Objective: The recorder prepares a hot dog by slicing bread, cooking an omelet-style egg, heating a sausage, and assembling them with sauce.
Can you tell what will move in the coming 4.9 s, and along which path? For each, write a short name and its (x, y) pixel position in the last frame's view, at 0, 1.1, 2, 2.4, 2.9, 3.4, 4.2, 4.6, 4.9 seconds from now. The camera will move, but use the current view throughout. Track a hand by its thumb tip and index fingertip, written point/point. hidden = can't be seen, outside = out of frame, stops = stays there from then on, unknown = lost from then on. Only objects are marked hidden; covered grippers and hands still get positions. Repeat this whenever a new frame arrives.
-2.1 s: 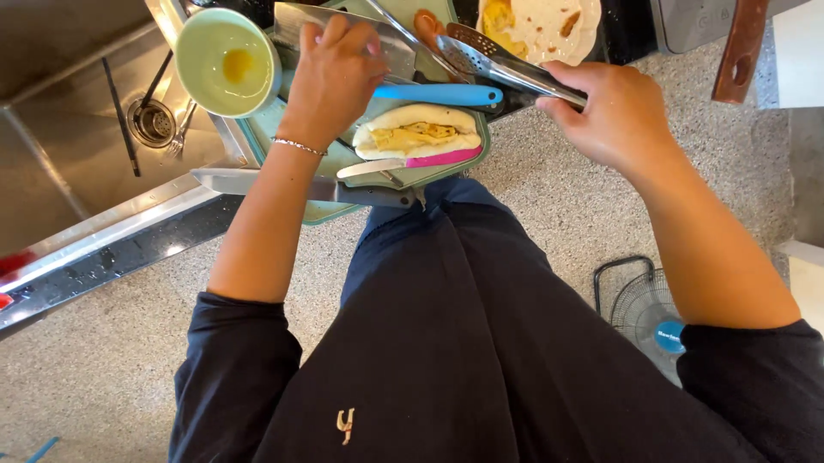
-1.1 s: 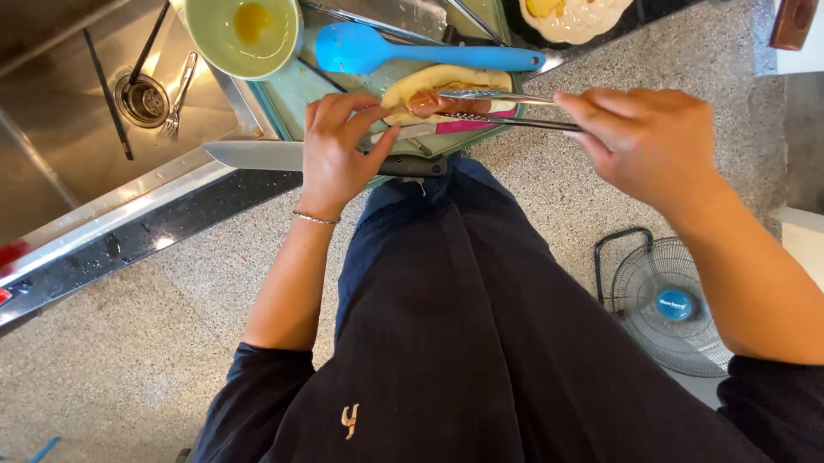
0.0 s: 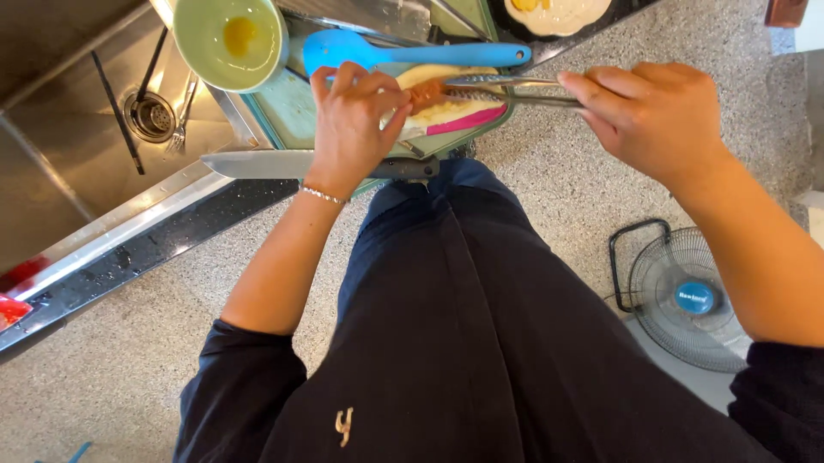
metal tongs: (521, 90) (513, 106) (541, 104) (556, 105) (600, 119) (523, 101) (508, 25) (491, 90) (512, 96)
sausage piece: (425, 94) (440, 87) (434, 98) (429, 96) (417, 76) (416, 92) (429, 67) (415, 99) (421, 96)
left hand: (405, 105)/(403, 101) (432, 98)/(423, 85) (427, 119)/(425, 98) (425, 113)/(425, 94) (436, 135)/(438, 115) (402, 129)/(394, 103) (418, 92)/(412, 72) (405, 118)/(410, 97) (418, 109)/(409, 108)
right hand: (582, 107)/(567, 76) (564, 138)/(563, 104) (587, 128)/(586, 98) (614, 128)/(615, 100) (589, 177)/(610, 152) (576, 117)/(572, 84) outside (546, 98)/(532, 79) (572, 114)/(559, 86)

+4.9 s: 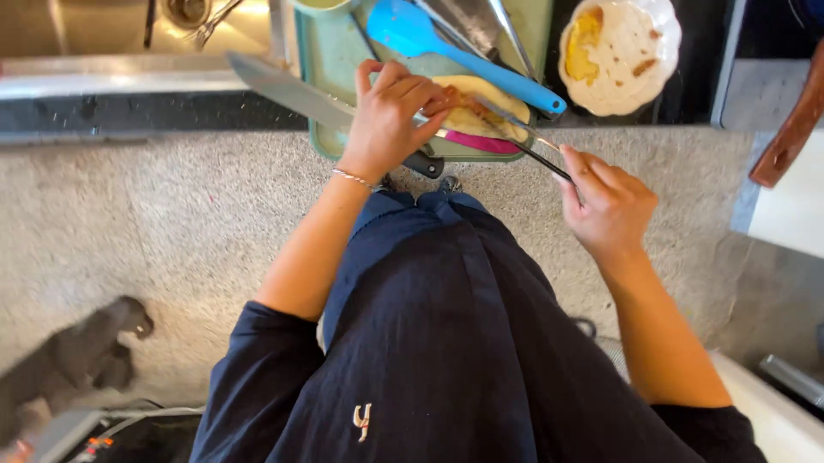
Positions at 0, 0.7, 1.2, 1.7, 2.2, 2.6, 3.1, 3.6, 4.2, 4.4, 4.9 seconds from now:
metal tongs: (525, 139) (547, 160) (561, 158) (568, 168) (574, 162) (568, 150) (568, 164) (533, 125) (545, 136) (577, 156) (566, 146)
sausage piece: (451, 99) (483, 119) (472, 109) (494, 109) (483, 106) (475, 104) (469, 101) (459, 104) (457, 97) (454, 99) (468, 100)
sausage piece: hidden hidden (503, 116) (509, 117) (515, 117) (522, 110) (514, 109) stops
left hand: (444, 108)/(436, 102) (468, 124)/(478, 112) (463, 119)/(471, 104) (498, 120)/(495, 120) (507, 125)/(503, 121) (472, 118)/(478, 105) (449, 114)/(462, 92) (441, 108)/(452, 96) (442, 106)/(442, 95) (442, 109)/(456, 89) (450, 111)/(461, 99)
right hand: (565, 179)/(566, 148) (575, 197)/(585, 165) (593, 198)/(599, 171) (600, 213)/(610, 187) (610, 198)/(614, 173) (612, 181)/(606, 163) (604, 206)/(613, 172) (573, 147)/(572, 122) (593, 168)/(594, 138) (621, 200)/(628, 167) (604, 178)/(603, 155)

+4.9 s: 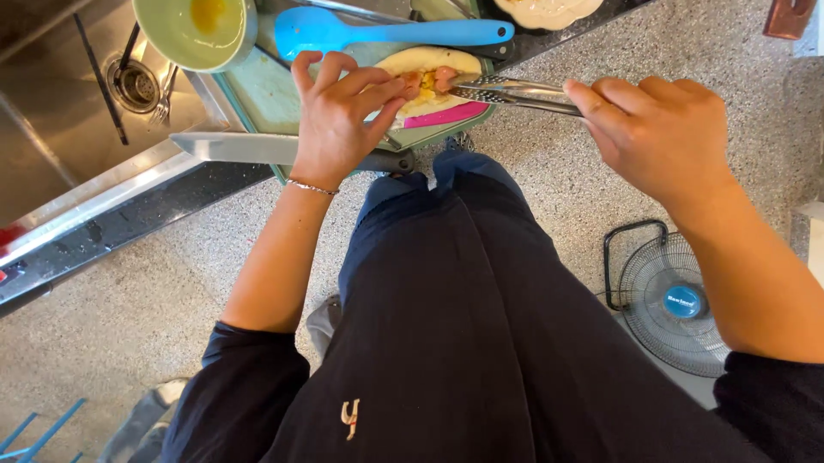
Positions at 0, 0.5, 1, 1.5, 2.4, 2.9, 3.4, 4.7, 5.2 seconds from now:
metal tongs: (525, 94) (524, 94) (466, 86) (465, 99) (480, 91) (486, 93) (461, 92) (404, 109) (426, 122)
sausage piece: (407, 85) (392, 86) (385, 108) (380, 96) (371, 99) (373, 100) (375, 99) (364, 98) (368, 106)
left hand: (395, 104)/(399, 87) (382, 108)/(382, 73) (387, 119)/(379, 93) (382, 108)/(372, 94) (362, 111)/(360, 96) (366, 114)/(364, 95) (374, 113)/(370, 97) (353, 98)/(351, 77) (359, 107)/(357, 100)
right hand: (581, 110)/(569, 89) (589, 116)/(580, 83) (534, 88)/(508, 58) (522, 122)/(512, 91) (535, 106)/(520, 77) (548, 112)/(527, 78) (526, 97)/(505, 75) (490, 122)/(443, 85) (500, 142)/(474, 105)

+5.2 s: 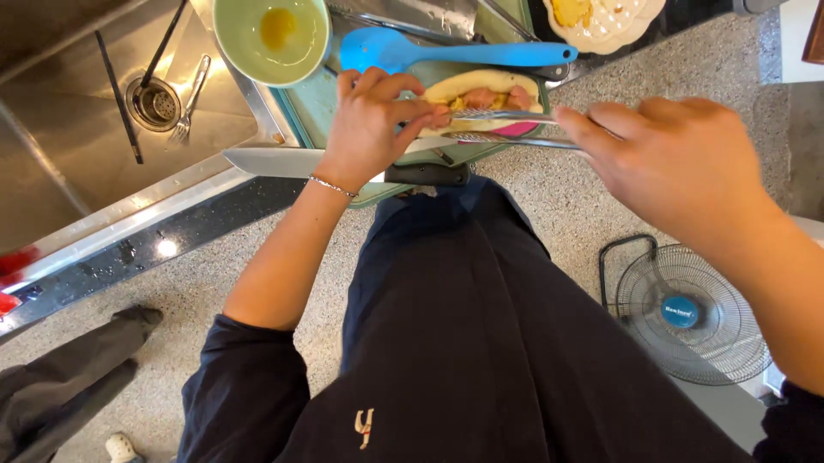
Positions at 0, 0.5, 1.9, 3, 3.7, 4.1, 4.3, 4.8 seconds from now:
metal tongs: (518, 129) (555, 103) (600, 95) (623, 112) (641, 113) (623, 107) (615, 105) (712, 62)
sausage piece: (438, 116) (443, 108) hidden hidden hidden (501, 90) (495, 93) (457, 106)
left hand: (428, 116)/(427, 109) (438, 114)/(438, 107) (484, 109)/(486, 107) (520, 104)/(516, 106) (523, 103)/(515, 100) (480, 106)/(487, 96) (483, 106)/(484, 96) (437, 127)/(422, 83)
right hand: (593, 146)/(572, 111) (632, 119)/(614, 95) (682, 112)/(652, 82) (675, 131)/(671, 102) (697, 125)/(692, 99) (670, 123)/(670, 99) (665, 119)/(664, 96) (694, 136)/(740, 79)

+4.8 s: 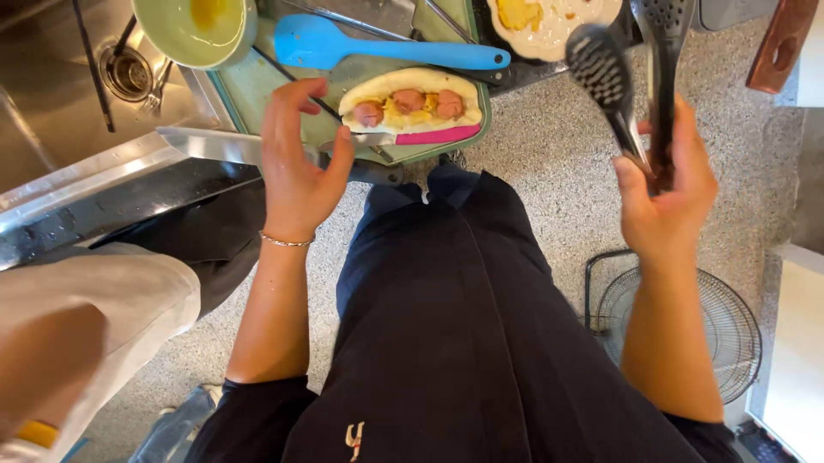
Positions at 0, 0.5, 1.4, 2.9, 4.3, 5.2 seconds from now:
metal tongs: (640, 90) (602, 56) (598, 43) (573, 9) outside outside
left hand: (348, 132)/(325, 88) (385, 96)/(381, 69) (345, 123)/(326, 70) (366, 143)/(349, 119) (552, 257)/(596, 221) (379, 412)/(378, 376)
right hand: (621, 166)/(665, 111) (621, 126)/(657, 83) (620, 92)/(640, 48) (580, 70)/(601, 52) outside (469, 232)/(467, 228)

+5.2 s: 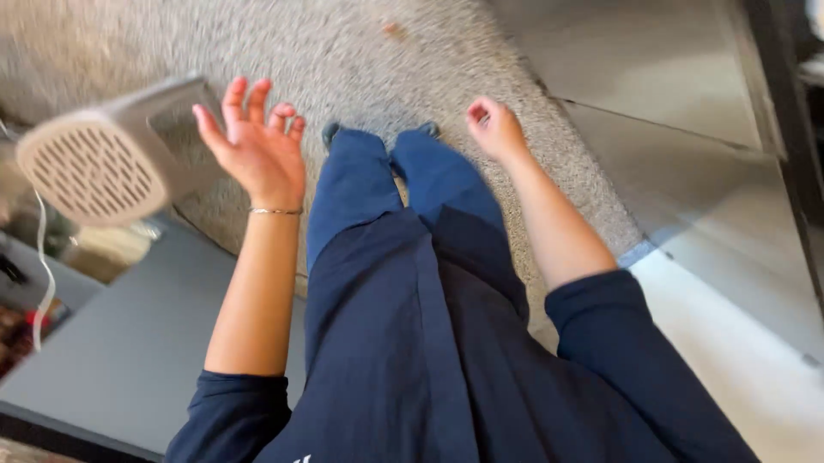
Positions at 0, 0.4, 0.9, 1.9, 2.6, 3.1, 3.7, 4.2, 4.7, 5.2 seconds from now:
sausage piece: (391, 28) (391, 28) (390, 36) (183, 216) outside outside outside outside outside outside
left hand: (194, 114)/(244, 84) (239, 134)/(258, 111) (288, 143)/(297, 133) (131, 105)/(157, 64) outside outside outside outside outside outside
right hand: (465, 122)/(468, 118) (411, 46)/(412, 42) (394, 42)/(392, 30) (242, 170)/(251, 150) outside outside outside outside outside outside

